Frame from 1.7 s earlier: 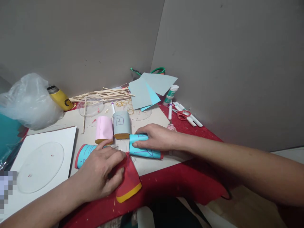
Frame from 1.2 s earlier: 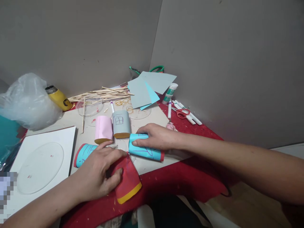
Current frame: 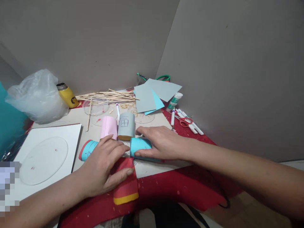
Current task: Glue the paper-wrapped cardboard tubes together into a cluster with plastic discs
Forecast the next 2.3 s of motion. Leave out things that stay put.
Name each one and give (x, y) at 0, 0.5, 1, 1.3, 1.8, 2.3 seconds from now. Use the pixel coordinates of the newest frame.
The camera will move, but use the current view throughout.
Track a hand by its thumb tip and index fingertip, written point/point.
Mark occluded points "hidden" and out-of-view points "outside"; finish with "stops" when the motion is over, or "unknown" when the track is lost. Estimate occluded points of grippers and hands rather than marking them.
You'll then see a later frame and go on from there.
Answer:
long blue paper tube with red rim: (144, 149) (142, 150) (141, 149) (148, 149) (150, 148) (141, 125)
pink hot glue gun: hidden hidden hidden hidden (183, 148) (216, 150)
left hand: (128, 168)/(131, 154) (95, 159)/(94, 139) (131, 160)/(137, 144) (135, 153)/(141, 138) (141, 158)/(155, 137) (143, 141)/(137, 113)
right hand: (135, 153)/(137, 138) (140, 159)/(134, 147) (137, 158)/(130, 144) (156, 156)/(147, 136) (181, 152)/(178, 146) (200, 158)/(185, 137)

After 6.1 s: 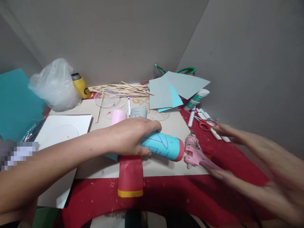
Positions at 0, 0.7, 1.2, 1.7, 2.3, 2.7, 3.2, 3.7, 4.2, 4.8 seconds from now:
long blue paper tube with red rim: (161, 145) (164, 151) (147, 149) (147, 148) (140, 146) (149, 149) stops
pink hot glue gun: (202, 158) hidden hidden hidden (196, 155) stops
left hand: (147, 153)/(157, 137) (135, 162)/(135, 163) (129, 161)/(129, 168) (129, 162)/(130, 166) (134, 165)/(134, 160) (127, 171)/(134, 156) (124, 174)/(132, 160) (139, 157)/(133, 159) (137, 151)/(131, 153) (134, 156)/(130, 151)
right hand: (211, 164)/(214, 132) (165, 158)/(153, 132) (151, 154)/(133, 140) (150, 158)/(137, 137) (142, 153)/(130, 144) (160, 165)/(145, 155) (144, 174)/(135, 158) (150, 172)/(140, 158) (153, 170)/(140, 158) (158, 179)/(148, 164)

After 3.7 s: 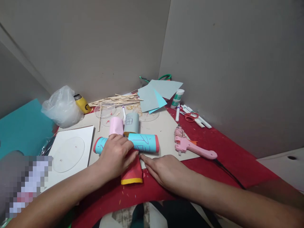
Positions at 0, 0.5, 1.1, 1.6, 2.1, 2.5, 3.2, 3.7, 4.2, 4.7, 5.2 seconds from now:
long blue paper tube with red rim: (143, 142) (143, 142) (143, 142) (143, 142) (144, 140) (144, 139) (145, 147) (142, 147) (142, 146) (141, 148) (142, 151)
short blue paper tube with red rim: (102, 146) (102, 146) (102, 146) (102, 146) (111, 148) (111, 145) (109, 147) (107, 147) (106, 141) (107, 134) (110, 133)
red paper tube with yellow rim: (132, 168) (132, 168) (132, 168) (132, 168) (134, 163) (132, 162) (128, 169) (126, 169) (123, 166) (117, 162) (117, 161)
pink paper tube: (116, 127) (116, 127) (116, 127) (116, 127) (115, 129) (117, 127) (117, 129) (116, 130) (115, 128) (120, 120) (125, 122)
grey paper tube with window drawing: (132, 124) (132, 124) (132, 124) (132, 124) (130, 125) (132, 123) (133, 126) (132, 127) (131, 127) (136, 126) (140, 132)
left hand: (136, 151)/(131, 153) (134, 148)/(129, 149) (129, 148)/(126, 145) (111, 168)/(112, 166) (115, 161)/(117, 161) (115, 157)/(115, 156) (110, 158)/(112, 160) (110, 160)/(113, 161) (114, 156)/(110, 156) (117, 145)/(115, 142) (118, 143)/(119, 138)
right hand: (148, 165)/(140, 156) (152, 163)/(140, 155) (155, 167)/(146, 158) (146, 128)/(148, 134) (138, 133)/(139, 132) (139, 132)/(143, 134) (137, 137)/(145, 139) (139, 138)/(143, 140) (137, 142)/(142, 144) (144, 132)/(133, 122) (144, 139)/(129, 130)

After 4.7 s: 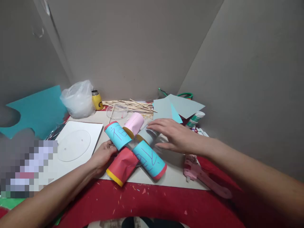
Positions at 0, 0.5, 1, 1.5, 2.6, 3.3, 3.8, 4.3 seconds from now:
long blue paper tube with red rim: (150, 160) (150, 163) (149, 165) (147, 169) (146, 179) (138, 136) (139, 139) (140, 144)
short blue paper tube with red rim: (117, 135) (120, 136) (121, 136) (122, 135) (124, 136) (107, 130) (111, 132) (115, 134)
red paper tube with yellow rim: (122, 167) (121, 167) (120, 166) (117, 166) (114, 168) (121, 153) (123, 157) (124, 160)
pink paper tube: (134, 125) (138, 129) (138, 128) (140, 129) (138, 138) (114, 115) (117, 115) (121, 118)
grey paper tube with window drawing: (149, 136) (151, 143) (152, 144) (157, 144) (159, 155) (130, 116) (133, 117) hidden
left hand: (125, 149)/(123, 145) (127, 147)/(127, 142) (126, 148)/(127, 143) (123, 147)/(126, 142) (121, 150)/(126, 145) (115, 145)/(113, 139) (118, 146)/(116, 139) (119, 148)/(118, 141)
right hand: (156, 144)/(147, 131) (153, 151)/(139, 137) (154, 153)/(138, 138) (141, 132)/(132, 120) (139, 145)/(132, 139) (154, 128)/(147, 119) (120, 113)/(131, 94) (113, 114)/(119, 92)

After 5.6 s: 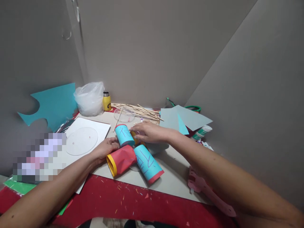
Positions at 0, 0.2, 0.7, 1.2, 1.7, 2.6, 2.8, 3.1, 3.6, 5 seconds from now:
pink paper tube: (138, 135) (139, 138) (141, 139) (142, 140) (142, 140) (145, 136) stops
large clear plastic disc: (81, 141) (81, 141) (81, 141) (81, 141) (81, 141) (81, 141) (83, 142) (84, 145) (153, 154) (147, 148)
left hand: (125, 149)/(125, 145) (122, 144)/(121, 140) (136, 148)/(143, 148) (134, 146)/(139, 146) (133, 145)/(136, 145) (88, 132)/(87, 124) (85, 138)/(82, 127) (88, 135)/(81, 133) (134, 155)/(145, 151) (128, 160)/(137, 142)
right hand: (136, 137)/(129, 135) (137, 138)/(129, 134) (141, 141)/(133, 137) (143, 144)/(134, 139) (143, 144)/(134, 138) (169, 158)/(155, 143) unknown

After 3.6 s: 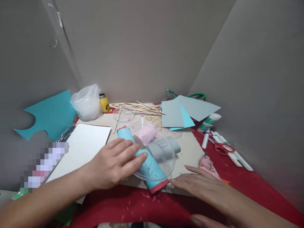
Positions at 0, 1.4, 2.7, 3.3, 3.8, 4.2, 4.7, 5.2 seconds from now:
grey paper tube with window drawing: (164, 149) (164, 149) (164, 149) (162, 143) (160, 141) (156, 140) stops
large clear plastic disc: (151, 156) (146, 150) stops
wooden skewer: (117, 120) (117, 120) (117, 120) (117, 120) (117, 120) (118, 119) (118, 112) (119, 136)
left hand: (131, 161)/(143, 154) (128, 165)/(135, 145) (125, 150)/(122, 153) (135, 148)/(139, 144) (133, 146)/(139, 143) (119, 122)/(117, 121) (114, 113)/(115, 114) (122, 135)/(125, 134)

